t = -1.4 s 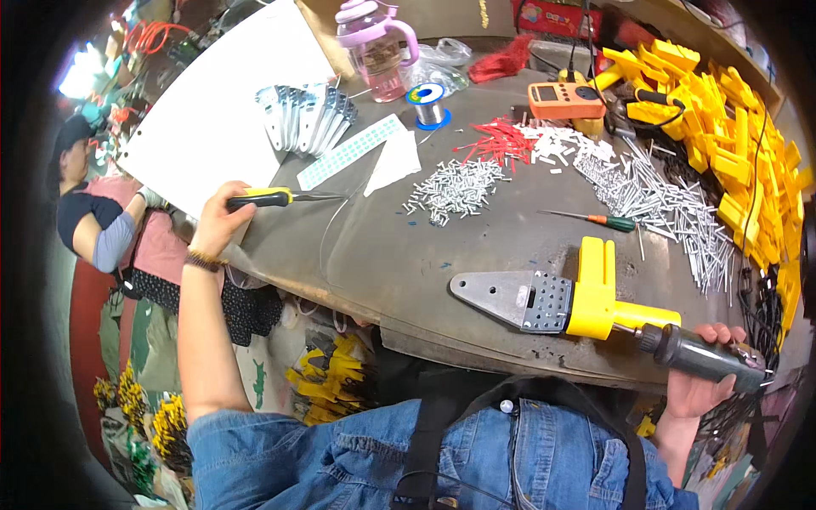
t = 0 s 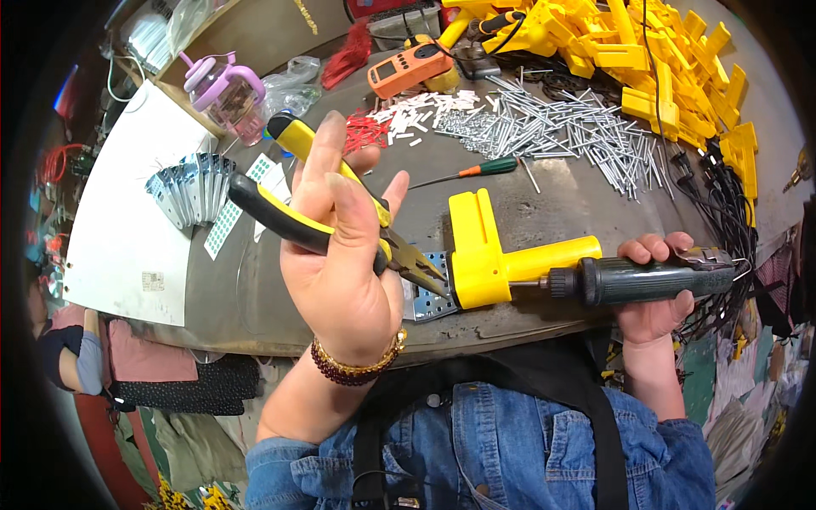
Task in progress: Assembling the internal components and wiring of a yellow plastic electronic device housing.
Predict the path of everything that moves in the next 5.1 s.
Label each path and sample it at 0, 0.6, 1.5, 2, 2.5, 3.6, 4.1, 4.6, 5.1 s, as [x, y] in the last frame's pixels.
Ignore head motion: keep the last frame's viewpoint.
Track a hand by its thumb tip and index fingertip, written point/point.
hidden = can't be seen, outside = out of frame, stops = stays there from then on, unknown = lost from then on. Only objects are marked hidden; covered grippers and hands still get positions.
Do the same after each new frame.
yellow and black needle-nose pliers: [363, 235] [372, 216] [202, 276] stops
dark green electric screwdriver: [637, 279] [640, 276] [644, 216] [624, 210] [624, 207] [624, 206] [630, 209] [632, 212] [724, 179]
yellow plastic housing with metal heating plate: [472, 274] [469, 278] [471, 275] [468, 283] [459, 288] [485, 278] [491, 284] [490, 295] [467, 253]
left hand: [340, 182]/[340, 127] [407, 183]/[360, 122] [421, 250]/[403, 189] [449, 261]/[430, 190] [455, 152]/[457, 147] [433, 279]/[425, 272] [438, 285]/[433, 271] [441, 290]/[437, 284] [287, 217]/[277, 206]
right hand: [686, 311]/[684, 238] [694, 325]/[684, 239] [716, 221]/[677, 163] [698, 211]/[655, 153] [692, 211]/[649, 155] [697, 195]/[663, 162] [698, 201]/[669, 168] [691, 198]/[670, 162] [736, 149]/[724, 129]

